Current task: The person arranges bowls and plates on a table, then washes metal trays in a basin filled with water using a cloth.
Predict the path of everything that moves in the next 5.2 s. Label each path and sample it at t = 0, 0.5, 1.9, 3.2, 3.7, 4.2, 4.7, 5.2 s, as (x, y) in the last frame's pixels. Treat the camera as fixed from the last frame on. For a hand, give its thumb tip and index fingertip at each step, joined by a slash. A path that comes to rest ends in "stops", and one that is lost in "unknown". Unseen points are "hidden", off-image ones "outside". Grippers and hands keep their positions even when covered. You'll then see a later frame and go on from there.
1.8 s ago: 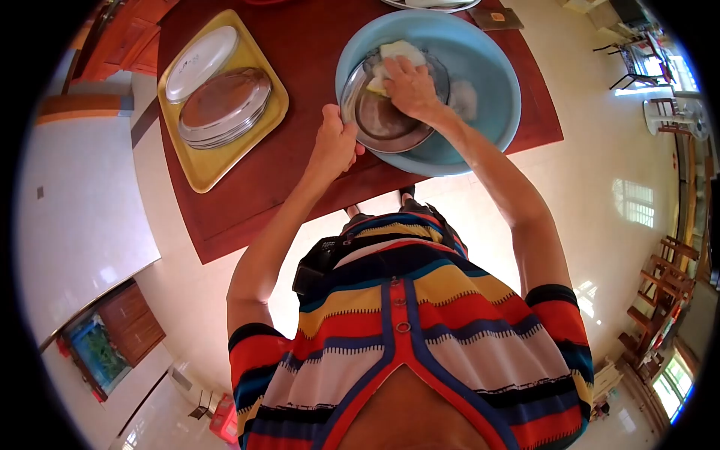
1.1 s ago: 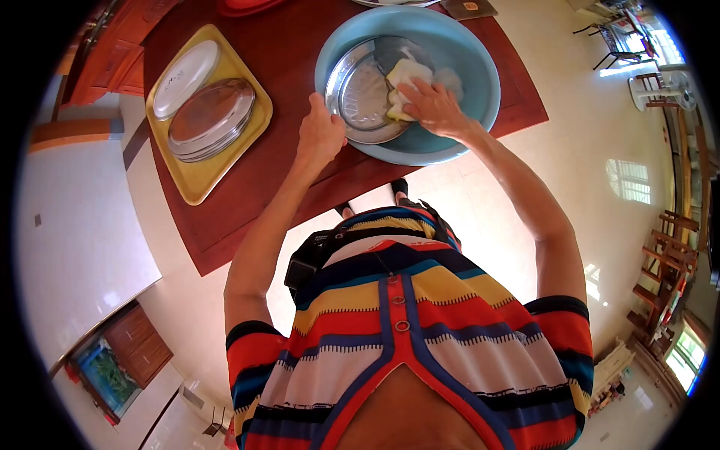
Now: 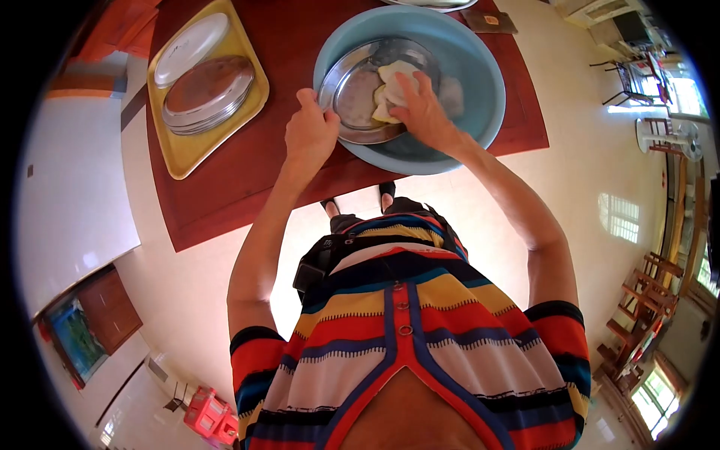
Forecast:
white and yellow cloth: (394, 89) (420, 96) (414, 60) (418, 59) (432, 79) (425, 64) (421, 78) (423, 77)
left hand: (328, 111)/(312, 99) (377, 55)/(372, 53) (431, 85)/(421, 78) (423, 66)/(410, 58) (452, 88)/(452, 106) (408, 67)/(409, 60) (409, 73)/(411, 66) (419, 70)/(415, 62)
right hand: (394, 108)/(397, 78) (418, 81)/(415, 67) (404, 28)/(405, 52) (436, 83)/(432, 27) (441, 66)/(430, 45) (420, 81)/(423, 67) (408, 99)/(418, 98) (407, 88)/(422, 94)

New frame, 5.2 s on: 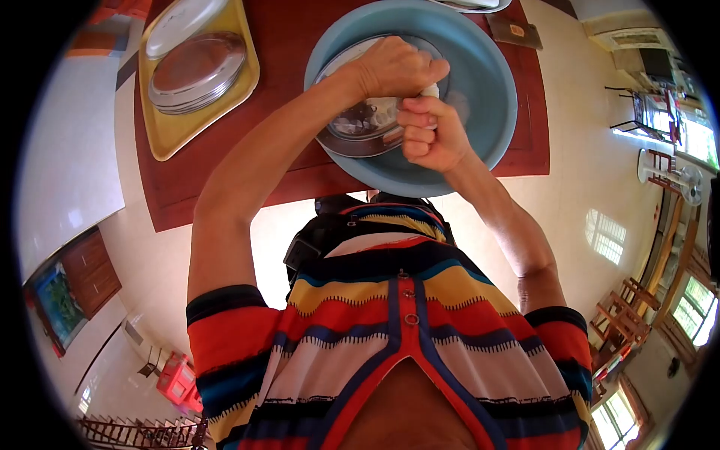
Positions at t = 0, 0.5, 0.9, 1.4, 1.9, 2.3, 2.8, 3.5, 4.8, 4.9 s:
white and yellow cloth: (430, 91) (432, 97) (438, 96) (291, 150) (242, 170) (465, 176) (520, 122) (519, 131) stops
white and blue cloth: (458, 107) (458, 107) (458, 107) (458, 107) (458, 107) (458, 107) (458, 107) (441, 122) (400, 51) (420, 54)
left hand: (428, 79)/(425, 70) (426, 83)/(429, 77) (437, 78)/(432, 71) (286, 162)/(280, 134) (229, 159)/(245, 146) (315, 146)/(319, 133) (328, 117)/(313, 118) (314, 95)/(309, 84) (335, 124)/(343, 84) (336, 123)/(342, 84)
right hand: (409, 102)/(425, 111) (419, 108)/(425, 116) (428, 100)/(433, 109) (328, 129)/(318, 118) (254, 171)/(284, 117) (521, 190)/(538, 143) (514, 119)/(541, 103) (450, 124)/(450, 109) (396, 71)/(399, 50) (419, 73)/(419, 53)

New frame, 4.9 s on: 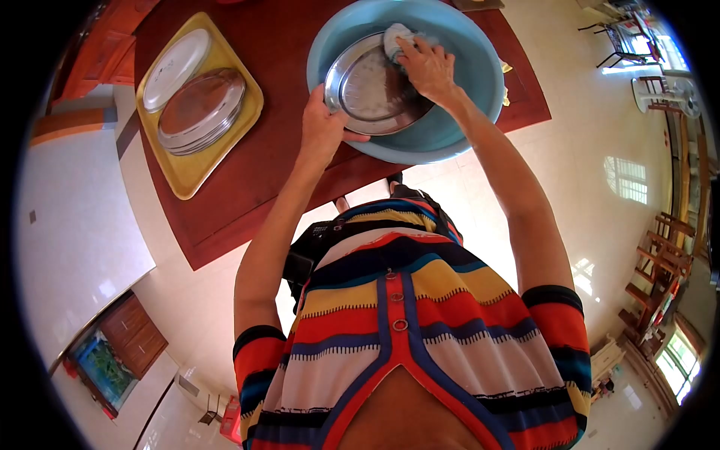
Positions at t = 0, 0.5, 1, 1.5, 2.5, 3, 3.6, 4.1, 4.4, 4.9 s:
oval stainless steel tray: (382, 84) (386, 83) (386, 84) (391, 78) (381, 98) (380, 104) (388, 100) (387, 103) (397, 88) (372, 61)
white and blue cloth: (399, 42) (392, 95) (376, 48) (422, 42) (453, 88) (386, 71) (336, 84) (422, 56) (453, 61) (419, 60)
left hand: (346, 116)/(341, 82) (346, 115)/(343, 85) (346, 113)/(343, 83) (350, 113)/(342, 79) (371, 149)/(390, 131) (378, 157)/(389, 141) (384, 155)/(397, 135) (378, 148)/(397, 135) (372, 124)/(400, 107) (333, 92)/(336, 49)
right hand: (404, 58)/(399, 41) (401, 123)/(386, 111) (382, 68)/(371, 47) (431, 49)/(425, 34) (463, 80)/(456, 71) (406, 82)/(388, 73) (351, 92)/(333, 91) (432, 63)/(422, 54) (453, 54)/(446, 41) (421, 59)/(422, 47)

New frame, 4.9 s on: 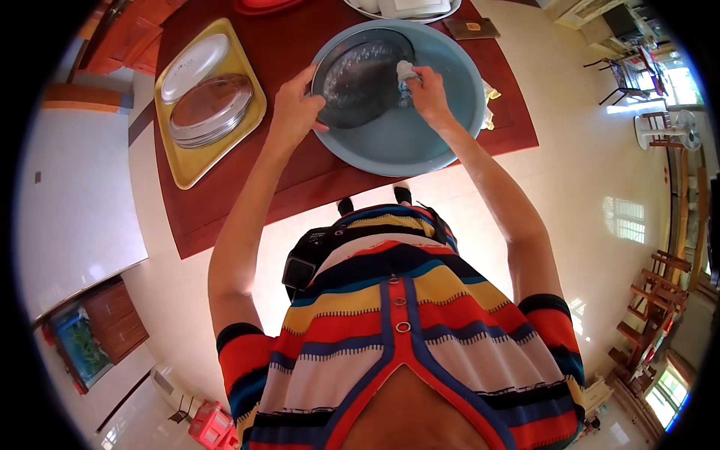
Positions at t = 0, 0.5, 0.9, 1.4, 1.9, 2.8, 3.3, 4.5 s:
oval stainless steel tray: (363, 79) (364, 94) (366, 96) (368, 100) (370, 96) (371, 101) (368, 99) (377, 101)
white and blue cloth: (406, 81) (343, 96) (349, 68) (401, 90) (329, 90) (352, 108) (413, 79) (399, 102)
left hand: (320, 101)/(328, 65) (324, 122)/(328, 100) (326, 122)/(326, 97) (328, 121)/(330, 100) (325, 119)/(329, 96) (326, 120)/(332, 97) (329, 124)/(322, 86) (322, 114)/(324, 90)
right hand: (409, 80)/(412, 69) (354, 117)/(341, 104) (358, 90)/(342, 74) (408, 111)/(395, 100) (342, 108)/(319, 91) (364, 138)/(343, 123) (416, 96)/(405, 77) (408, 122)/(396, 106)

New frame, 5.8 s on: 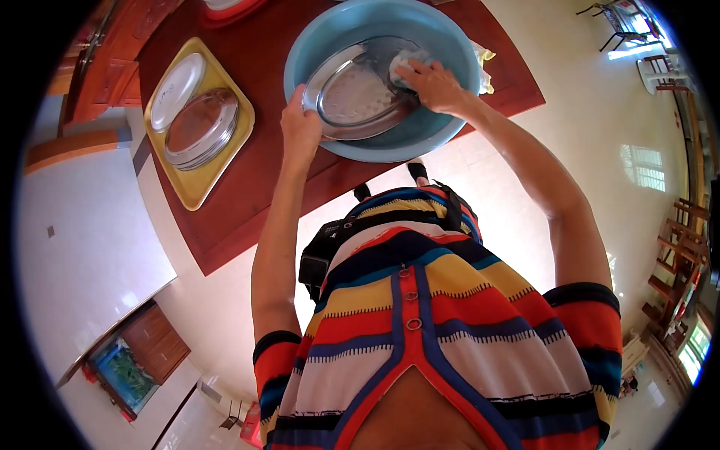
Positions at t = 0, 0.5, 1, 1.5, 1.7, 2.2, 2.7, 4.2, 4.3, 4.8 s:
oval stainless steel tray: (367, 88) (367, 88) (369, 88) (368, 88) (370, 88) (369, 86) (379, 75) (335, 80) (328, 83) (308, 79)
white and yellow cloth: (484, 67) (484, 67) (484, 67) (484, 67) (484, 67) (484, 67) (479, 76) (279, 63) (303, 32) (356, 52)
white and blue cloth: (407, 67) (348, 63) (396, 88) (357, 62) (348, 89) (419, 83) stops
left hand: (309, 111)/(307, 89) (308, 109)/(303, 85) (307, 108)/(307, 87) (306, 108)/(302, 87) (305, 108)/(302, 86) (312, 105)/(306, 83) (341, 80)/(336, 67) (254, 106)/(275, 96) (247, 113)/(267, 104) (233, 113)/(254, 107)
right hand: (424, 90)/(397, 71) (355, 83)/(335, 66) (411, 111)/(387, 99) (367, 76)/(349, 62) (361, 110)/(333, 101) (432, 106)/(407, 96) (478, 52)/(470, 37) (304, 74)/(281, 46) (326, 47)/(309, 18) (370, 76)/(362, 55)

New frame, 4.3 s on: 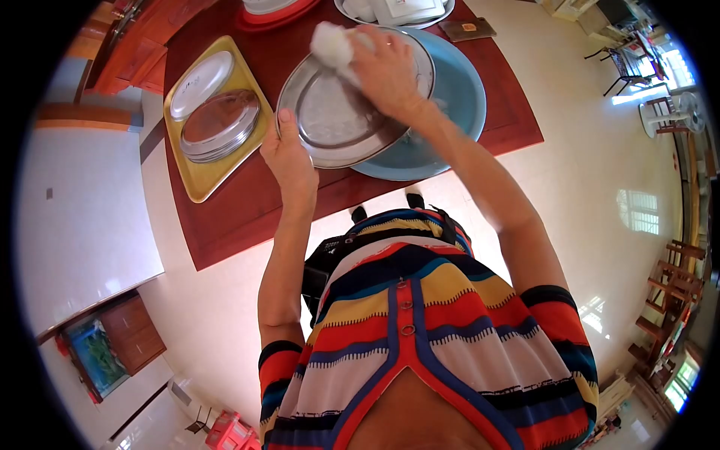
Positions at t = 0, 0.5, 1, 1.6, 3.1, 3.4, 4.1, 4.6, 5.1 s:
oval stainless steel tray: (356, 97) (340, 90) (331, 88) (325, 54) (347, 56) (350, 78) (343, 121) (332, 130) (284, 108)
white and yellow cloth: (336, 49) (378, 76) (350, 88) (381, 13) (320, 158) (381, 140) (341, 61) (267, 102) (373, 36)
left hand: (280, 110)/(298, 106) (269, 106)/(287, 106) (259, 115)/(263, 106) (276, 120)/(305, 104) (269, 99)/(275, 94) (266, 115)/(269, 105) (269, 133)/(273, 123) (249, 136)/(249, 120) (208, 140)/(208, 127)
right hand: (357, 66)/(347, 37) (391, 98)/(387, 78) (375, 107)/(365, 80) outside (316, 108)/(306, 105) (384, 80)/(360, 80) (366, 85)/(350, 60) (289, 99)/(256, 93) (361, 35)/(380, 13)

